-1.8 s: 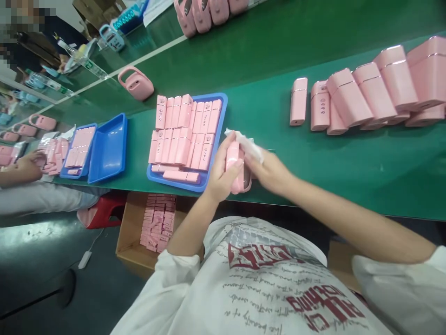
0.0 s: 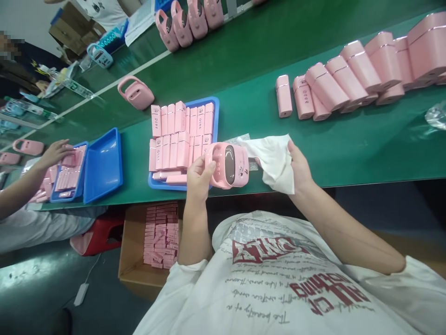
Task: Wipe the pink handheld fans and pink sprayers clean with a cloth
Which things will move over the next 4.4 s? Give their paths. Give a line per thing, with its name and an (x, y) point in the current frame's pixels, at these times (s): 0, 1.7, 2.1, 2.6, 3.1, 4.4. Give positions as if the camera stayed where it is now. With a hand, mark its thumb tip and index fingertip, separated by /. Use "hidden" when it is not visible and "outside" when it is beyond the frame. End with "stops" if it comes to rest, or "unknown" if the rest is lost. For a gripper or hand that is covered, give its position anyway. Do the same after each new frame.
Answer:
white cloth: (274, 160) (248, 167) (314, 163) (326, 149) (303, 146) (299, 153)
pink device with carry handle: (227, 166) (264, 166) (273, 150) (275, 166) (275, 187) (238, 62)
right hand: (285, 138)/(263, 143) (261, 195)/(250, 184) (287, 181)/(292, 156) (328, 161)/(300, 143) (311, 148)/(272, 151) (271, 121)/(274, 122)

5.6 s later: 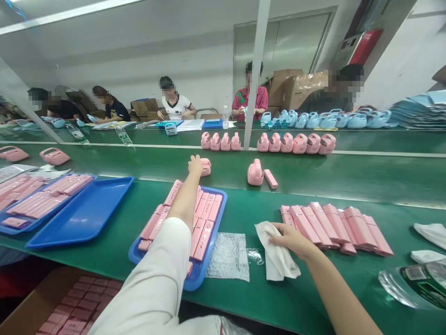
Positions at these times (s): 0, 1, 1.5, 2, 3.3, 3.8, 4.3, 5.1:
white cloth: (276, 251) (263, 260) (253, 249) (271, 246) (272, 231) (274, 234) (276, 237) (254, 234)
pink device with carry handle: (203, 167) (244, 273) (243, 267) (243, 267) (256, 255) (258, 261) (259, 262) (243, 247)
left hand: (211, 160)/(208, 156) (249, 263)/(260, 245) (248, 260)/(250, 235) (231, 257)/(238, 240) (251, 278)/(244, 246) (235, 269)/(245, 250) (240, 274)/(244, 249) (248, 265)/(232, 240)
right hand: (265, 236)/(264, 230) (263, 260)/(254, 249) (251, 272)/(247, 243) (277, 232)/(269, 231) (269, 231)/(263, 230) unknown

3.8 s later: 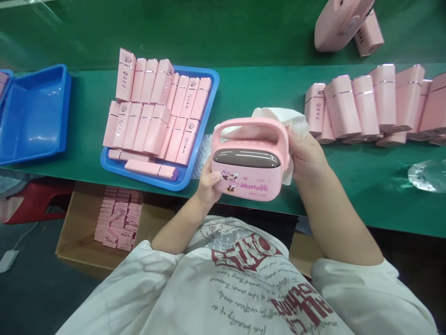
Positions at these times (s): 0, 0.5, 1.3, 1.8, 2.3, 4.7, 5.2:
white cloth: (283, 121) (287, 124) (248, 126) (279, 125) (280, 135) (235, 186) (297, 146)
pink device with carry handle: (249, 161) (249, 163) (227, 147) (226, 145) (232, 145) (241, 143) (238, 157)
left hand: (215, 173)/(234, 151) (220, 177)/(232, 150) (234, 166)/(215, 141) (212, 161)/(214, 144) (233, 172)/(213, 143) (216, 133)/(222, 128) (214, 127)/(216, 132)

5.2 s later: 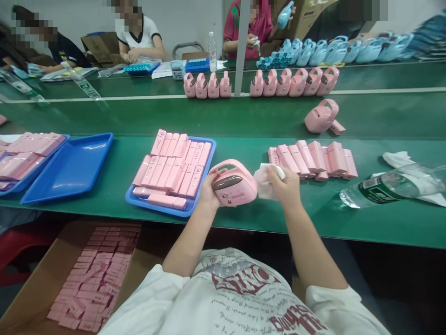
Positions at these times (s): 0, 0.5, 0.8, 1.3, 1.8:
white cloth: (267, 180) (292, 177) (292, 179) (256, 147) (243, 147)
pink device with carry handle: (234, 184) (240, 139) (237, 114) (233, 117) (236, 119)
slim pink sprayer: (274, 157) (274, 157) (274, 157) (251, 128) (249, 122)
left hand: (220, 169)/(220, 172) (238, 132)/(237, 136) (237, 113)/(231, 111) (229, 116)/(224, 116) (189, 121)/(187, 119)
right hand: (271, 169)/(268, 178) (283, 172)/(292, 173) (287, 163)/(292, 165) (250, 130)/(258, 132) (244, 133)/(243, 137)

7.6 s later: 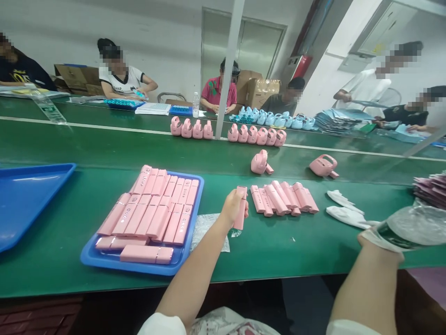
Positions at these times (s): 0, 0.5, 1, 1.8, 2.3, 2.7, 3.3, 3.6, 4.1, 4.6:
white cloth: hidden hidden (414, 204) (368, 186) (244, 187) (240, 188) (247, 192) (245, 189) (251, 192) (255, 192)
clear plastic bottle with green label: hidden hidden (354, 221) (341, 221) stops
left hand: (243, 192)/(245, 196) (244, 192)/(245, 197) (244, 193)/(246, 198) (240, 189)/(245, 194) (244, 187)/(245, 193) (239, 187)/(243, 192) (242, 189)/(244, 190) (244, 190)/(244, 186) stops

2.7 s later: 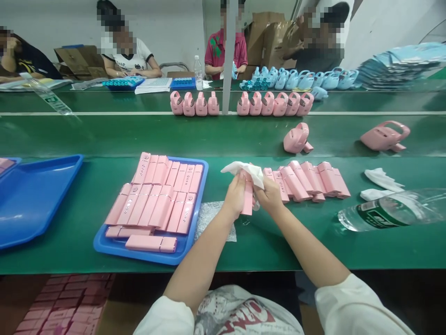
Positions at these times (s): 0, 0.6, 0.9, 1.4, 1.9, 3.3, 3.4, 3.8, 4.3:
white cloth: (247, 173) (255, 178) (253, 175) (260, 179) (265, 179) hidden hidden (271, 186) (272, 187)
slim pink sprayer: (247, 195) (249, 197) (245, 193) (249, 193) (251, 192) (255, 192) (256, 192) (258, 189) (259, 194)
left hand: (245, 172)/(251, 178) (249, 175)/(252, 176) (251, 176)/(252, 171) (248, 173)/(255, 170) (251, 174)/(255, 171) (256, 176)/(257, 170) (256, 176)/(257, 169) (263, 182)/(263, 170) (261, 181)/(261, 169)
right hand: (254, 184)/(243, 180) (256, 188)/(246, 179) (257, 188)/(248, 187) (263, 192)/(254, 189) (264, 189)/(257, 198) unknown

